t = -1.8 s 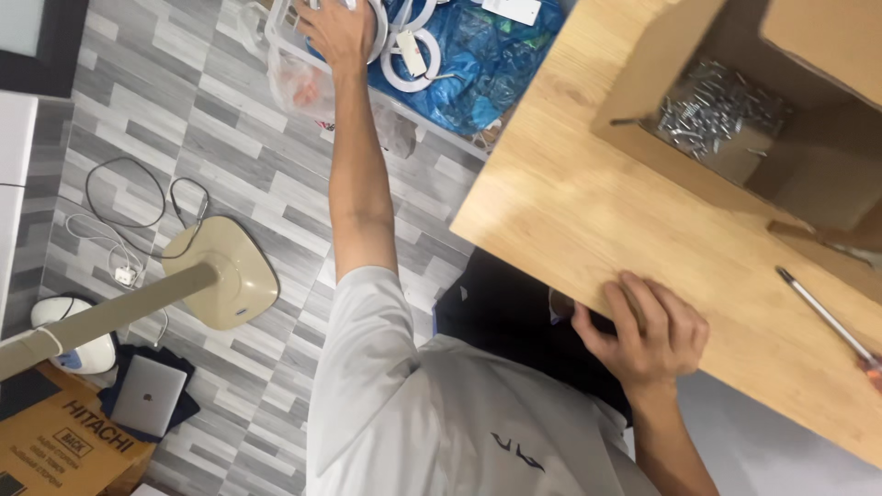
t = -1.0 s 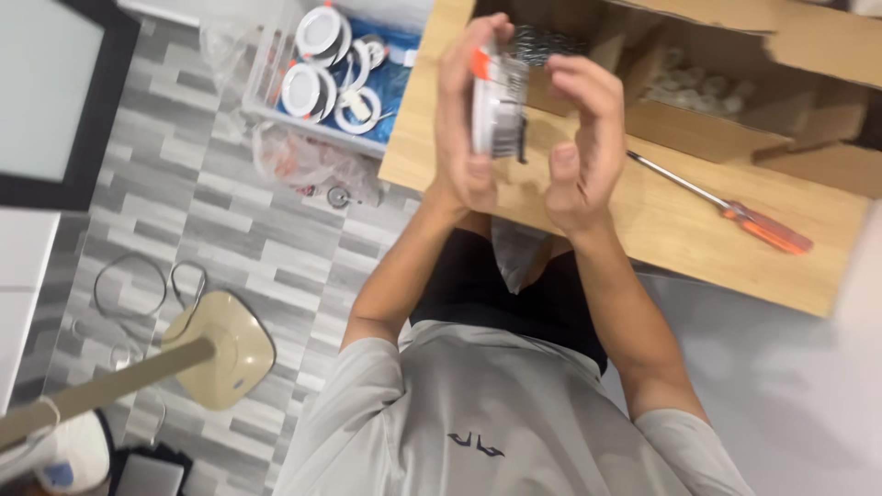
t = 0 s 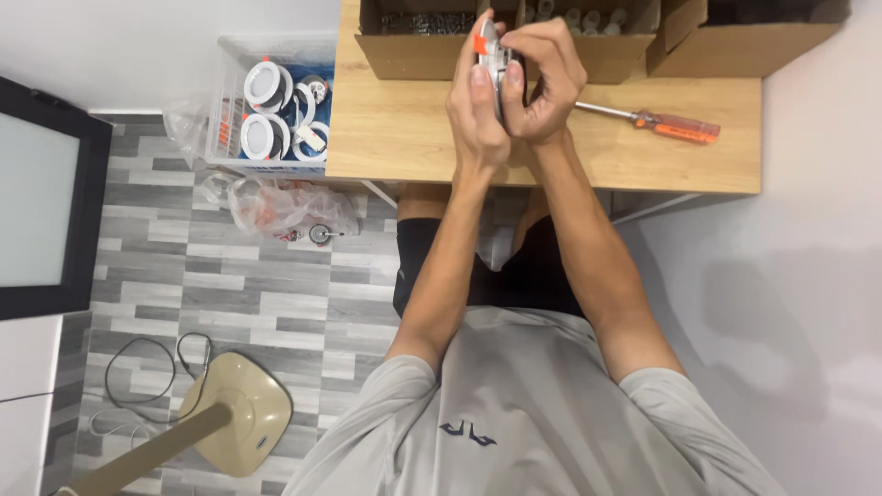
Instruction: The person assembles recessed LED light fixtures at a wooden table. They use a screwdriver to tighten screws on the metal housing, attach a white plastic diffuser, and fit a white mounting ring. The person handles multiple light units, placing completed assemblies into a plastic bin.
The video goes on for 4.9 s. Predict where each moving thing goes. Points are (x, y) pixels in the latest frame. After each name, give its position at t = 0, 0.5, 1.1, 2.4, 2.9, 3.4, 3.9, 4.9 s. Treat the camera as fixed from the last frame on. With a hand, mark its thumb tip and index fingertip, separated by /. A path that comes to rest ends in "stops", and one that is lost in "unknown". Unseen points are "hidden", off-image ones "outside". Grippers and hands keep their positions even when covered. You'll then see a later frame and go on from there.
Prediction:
metal LED light housing with orange spring clips: (499, 66) (508, 84) (532, 75) (569, 91) (581, 143) (573, 153) (569, 142) (560, 142)
white mounting ring: (487, 66) (493, 83) (476, 61) (402, 125) (419, 115) stops
orange-handled screwdriver: (637, 118) (637, 118) (637, 118) (637, 118) (637, 118) (637, 118) (637, 118) (726, 174)
left hand: (479, 77)/(488, 23) (516, 132)/(488, 30) (450, 52)/(478, 9) (376, 111)/(377, 90) (389, 110)/(377, 84) (589, 202)/(547, 105) (590, 176)/(557, 118) (580, 170)/(548, 120)
right hand: (518, 69)/(507, 50) (529, 80)/(502, 56) (540, 79)/(527, 55) (597, 82)/(581, 69) (619, 125)/(590, 124) (613, 125)/(582, 125) (657, 121)/(670, 111) (815, 150)/(779, 143)

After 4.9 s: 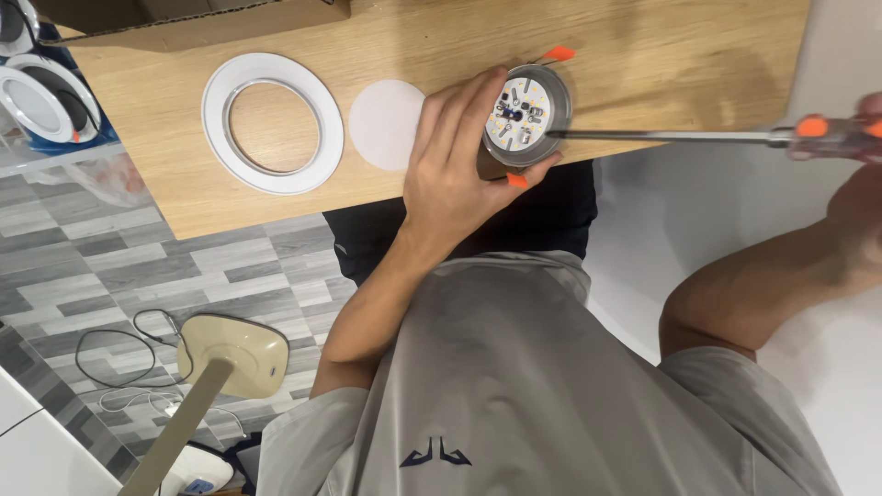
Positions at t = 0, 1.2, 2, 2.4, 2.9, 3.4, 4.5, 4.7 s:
orange-handled screwdriver: (779, 138) (655, 128) (666, 102) (647, 97) (635, 115) (618, 101) (635, 116) (626, 113)
left hand: (561, 153)/(504, 85) (565, 148)/(506, 80) (559, 151)/(504, 86) (560, 150)/(504, 84) (559, 147)/(504, 80) (558, 149)/(504, 81) (543, 146)/(504, 82) (541, 148)/(505, 82)
right hand: outside/(867, 67) (719, 157)/(753, 99) (754, 151)/(789, 54) (757, 128)/(757, 44) (795, 201)/(728, 113) (639, 161)/(648, 83) (710, 135)/(712, 78) (702, 144)/(702, 64)

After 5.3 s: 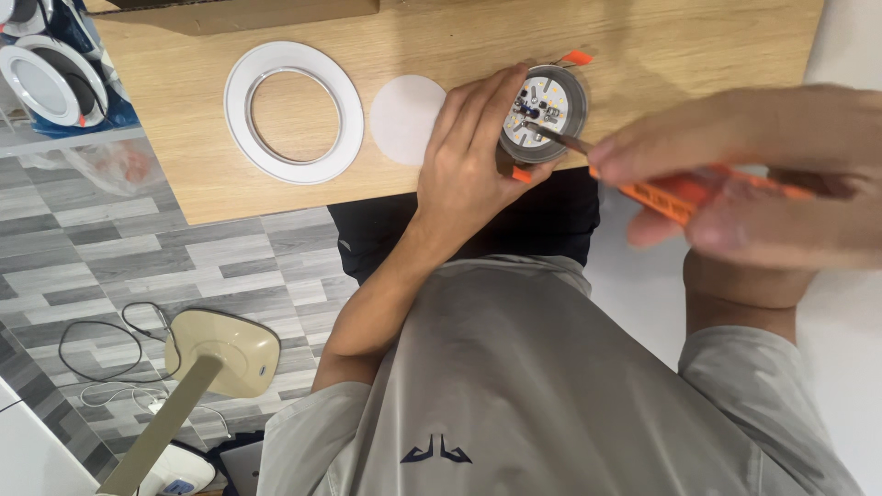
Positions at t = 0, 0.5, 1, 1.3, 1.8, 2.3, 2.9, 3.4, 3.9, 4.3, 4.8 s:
metal LED light housing with orange spring clips: (543, 114) (546, 115) (545, 126) (558, 155) (546, 217) (552, 242) (554, 244) (545, 233) (535, 218) (529, 233) (508, 184)
orange-handled screwdriver: (601, 158) (585, 148) (824, 163) (737, 157) (647, 224) (673, 241) (677, 243) (675, 233) (671, 219) (647, 215) (653, 189)
left hand: (565, 156)/(523, 81) (562, 152)/(531, 79) (550, 161)/(533, 94) (570, 210)/(559, 104) (540, 285)/(510, 219) (533, 317)/(467, 263) (529, 321)/(483, 250) (531, 307)/(461, 242) (536, 272)/(452, 245) (516, 271)/(488, 217) (489, 215)/(467, 203)
right hand: (705, 239)/(619, 183) (674, 204)/(600, 154) (864, 42)/outside (696, 139)/(770, 81) (570, 225)/(615, 186) (582, 251)/(663, 212) (580, 238)/(653, 215) (583, 259)/(647, 203) (563, 243)/(637, 197) (548, 268)/(602, 187) (659, 195)/(606, 164)

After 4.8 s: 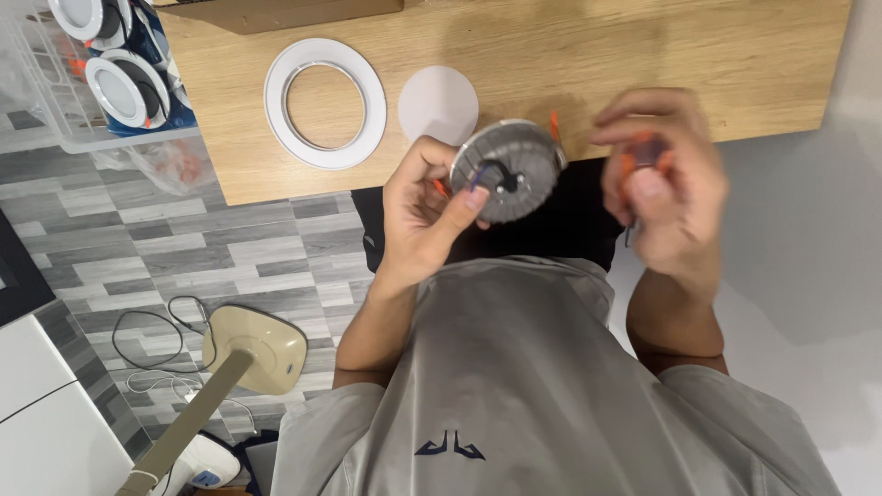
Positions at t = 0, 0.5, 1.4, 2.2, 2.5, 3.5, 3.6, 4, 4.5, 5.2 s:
metal LED light housing with orange spring clips: (506, 171) (469, 146) (453, 145) (444, 135) (443, 134) (444, 140) (440, 133) (399, 132) (482, 189) (524, 217)
orange-handled screwdriver: (642, 172) (706, 230) (697, 218) (682, 213) (685, 221) (673, 216) (677, 210) (668, 95) (623, 67) (618, 53)
left hand: (486, 199)/(467, 189) (472, 184)/(434, 182) (471, 181)/(428, 195) (466, 176)/(430, 175) (468, 171)/(428, 173) (471, 180)/(435, 182) (464, 173)/(430, 177) (400, 182)/(375, 173) (462, 236)/(452, 216) (506, 260)/(495, 239)
right hand: (644, 175)/(600, 151) outside/(809, 236) outside/(799, 203) (732, 256)/(758, 246) (747, 262)/(820, 238) (744, 275)/(855, 220) (746, 268)/(861, 221) (710, 111)/(769, 97) (659, 86)/(688, 83) (538, 238)/(557, 151)

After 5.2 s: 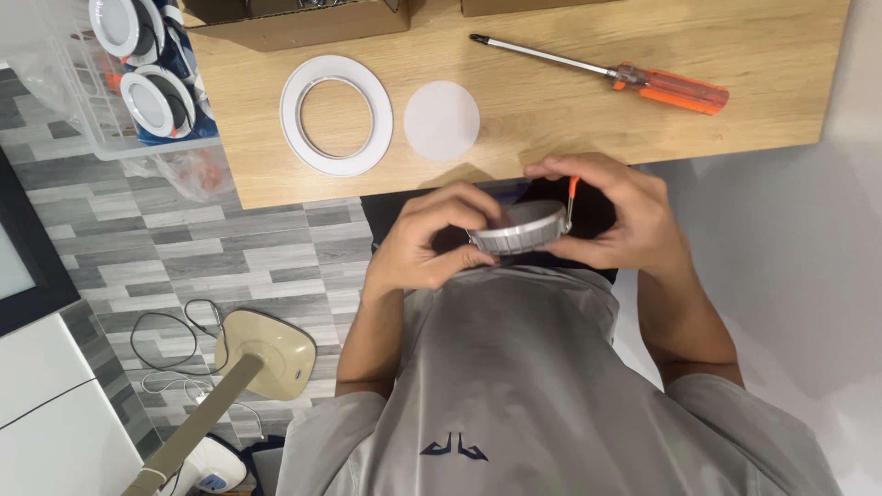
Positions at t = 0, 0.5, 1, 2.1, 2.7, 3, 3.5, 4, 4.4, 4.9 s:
metal LED light housing with orange spring clips: (520, 227) (503, 187) (502, 184) (495, 180) (490, 184) (479, 148) hidden hidden hidden hidden
white plastic diffuser disc: (441, 120) (441, 120) (441, 120) (441, 120) (441, 120) (441, 120) (441, 120) (441, 120) (439, 110) (489, 153)
left hand: (501, 269)/(492, 248) (479, 209)/(461, 173) (477, 210)/(453, 181) (466, 206)/(413, 168) (470, 217)/(474, 190) (459, 187)/(469, 163) unknown
right hand: (533, 248)/(551, 165) (535, 201)/(578, 184) (539, 181)/(590, 166) (529, 176)/(580, 150) (511, 189)/(542, 128) (523, 169)/(554, 88) (525, 161)/(534, 136) (526, 170)/(527, 147) (526, 171)/(525, 147) (518, 163)/(518, 147)

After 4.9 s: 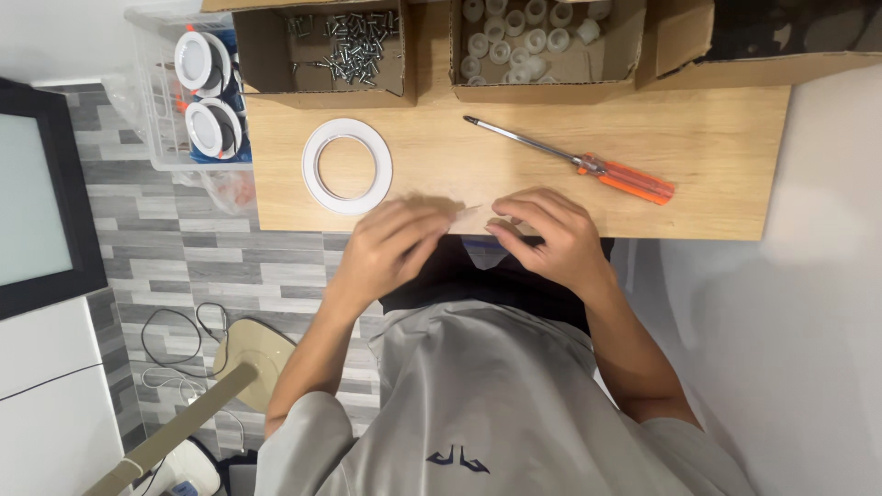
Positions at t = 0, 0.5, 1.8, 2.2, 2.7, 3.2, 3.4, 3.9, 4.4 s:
white mounting ring: (346, 165) (346, 165) (344, 167) (373, 178) (428, 221) (455, 219) (455, 217) (459, 215) (459, 225)
white plastic diffuser disc: (471, 216) (487, 159) (536, 62) stops
left hand: (452, 237)/(462, 230) (452, 178)/(470, 170) (374, 194)/(319, 150) (399, 207)/(356, 168) (373, 233)/(430, 207) (409, 244)/(413, 216) (413, 242)/(409, 217) (407, 243)/(394, 216) (415, 252)/(401, 235)
right hand: (492, 228)/(492, 216) (494, 225)/(491, 214) (482, 222)/(482, 214) (479, 216)/(481, 213) (473, 245)/(480, 209) (501, 234)/(507, 217) (499, 233)/(504, 216) (500, 236)/(510, 217) (498, 234)/(510, 211)

